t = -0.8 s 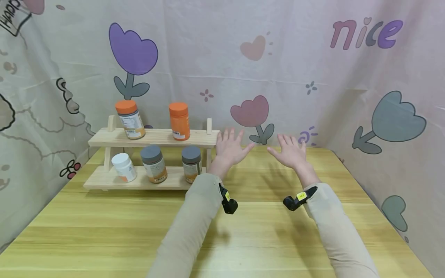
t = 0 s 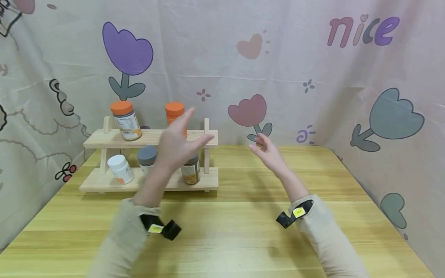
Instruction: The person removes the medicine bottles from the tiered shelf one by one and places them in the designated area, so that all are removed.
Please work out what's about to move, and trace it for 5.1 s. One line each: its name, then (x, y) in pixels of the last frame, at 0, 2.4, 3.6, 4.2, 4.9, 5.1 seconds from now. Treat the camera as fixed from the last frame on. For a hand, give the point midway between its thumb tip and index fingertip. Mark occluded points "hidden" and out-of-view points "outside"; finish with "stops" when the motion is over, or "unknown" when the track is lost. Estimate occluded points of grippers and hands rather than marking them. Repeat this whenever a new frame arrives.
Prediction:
wooden two-tier shelf: (150, 154) (157, 156) (182, 159) (196, 159) (201, 159) (201, 160)
all-orange bottle: (175, 118) (182, 122) (208, 125) (221, 126) (228, 126) (228, 126)
white-labelled bottle with orange cap: (127, 120) (132, 122) (158, 123) (172, 124) (178, 124) (178, 125)
grey-capped bottle: (191, 167) (196, 167) (221, 169) (235, 170) (242, 171) (242, 171)
grey-capped bottle: (149, 163) (157, 166) (182, 169) (196, 169) (203, 170) (203, 170)
small white bottle: (121, 169) (126, 171) (152, 172) (166, 173) (173, 173) (173, 173)
right hand: (250, 139) (212, 180) (239, 183) (252, 184) (260, 185) (260, 185)

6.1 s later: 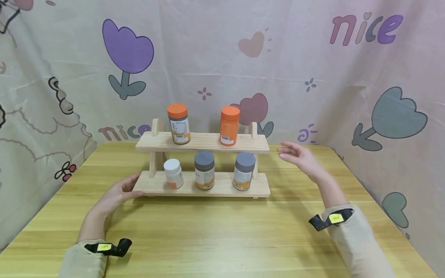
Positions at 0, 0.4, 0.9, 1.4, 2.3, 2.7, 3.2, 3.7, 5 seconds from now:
all-orange bottle: (229, 126) (229, 126) (229, 126) (229, 126) (237, 125) (256, 120) (283, 126) (293, 144) (288, 161)
right hand: (277, 149) (261, 131) (238, 115) (226, 119) (233, 120) (254, 114) (280, 121) (291, 140) (289, 158)

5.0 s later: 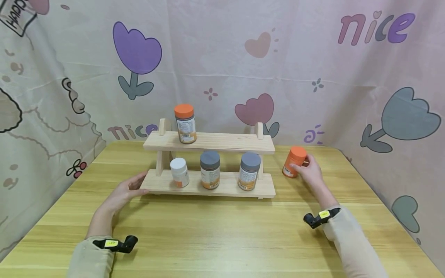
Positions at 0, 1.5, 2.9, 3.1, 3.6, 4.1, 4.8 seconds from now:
right hand: (295, 159) (271, 118) (191, 114) (187, 116) (180, 117) (178, 121) (184, 122)

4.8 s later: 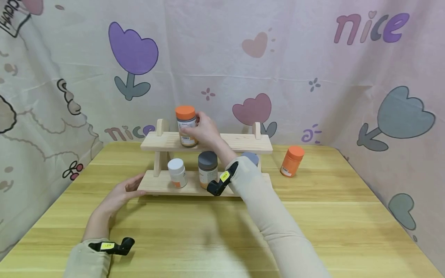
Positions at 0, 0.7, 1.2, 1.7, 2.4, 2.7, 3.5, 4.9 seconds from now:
white-labelled bottle with orange cap: (187, 126) (207, 119) (229, 117) (259, 120) (297, 126) (309, 130) (328, 152) (319, 164)
right hand: (181, 122) (202, 115) (225, 113) (255, 116) (295, 122) (309, 125) (330, 148) (321, 162)

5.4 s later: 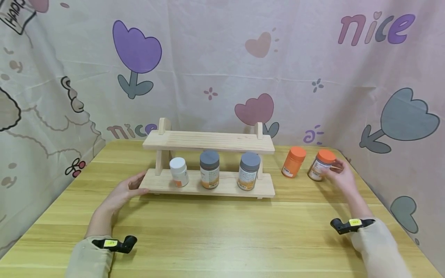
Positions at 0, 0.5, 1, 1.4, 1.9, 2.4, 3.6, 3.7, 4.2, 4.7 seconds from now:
grey-capped bottle: (248, 171) (248, 171) (248, 171) (248, 171) (248, 171) (248, 171) (250, 172) (252, 172) (271, 169) (300, 170)
right hand: (328, 164) (336, 158) (327, 150) (301, 149) (273, 154) (255, 162) (248, 166) (249, 166) (270, 162) (300, 164)

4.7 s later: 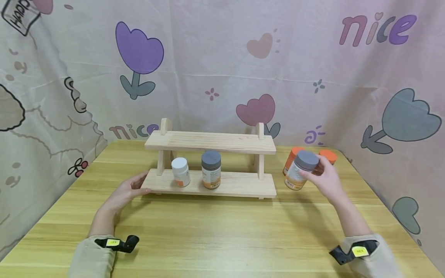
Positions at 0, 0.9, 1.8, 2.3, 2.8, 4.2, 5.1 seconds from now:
grey-capped bottle: (301, 170) (307, 182) stops
right hand: (301, 164) (309, 176) (307, 178) (312, 173) (305, 154) (217, 160) (206, 164)

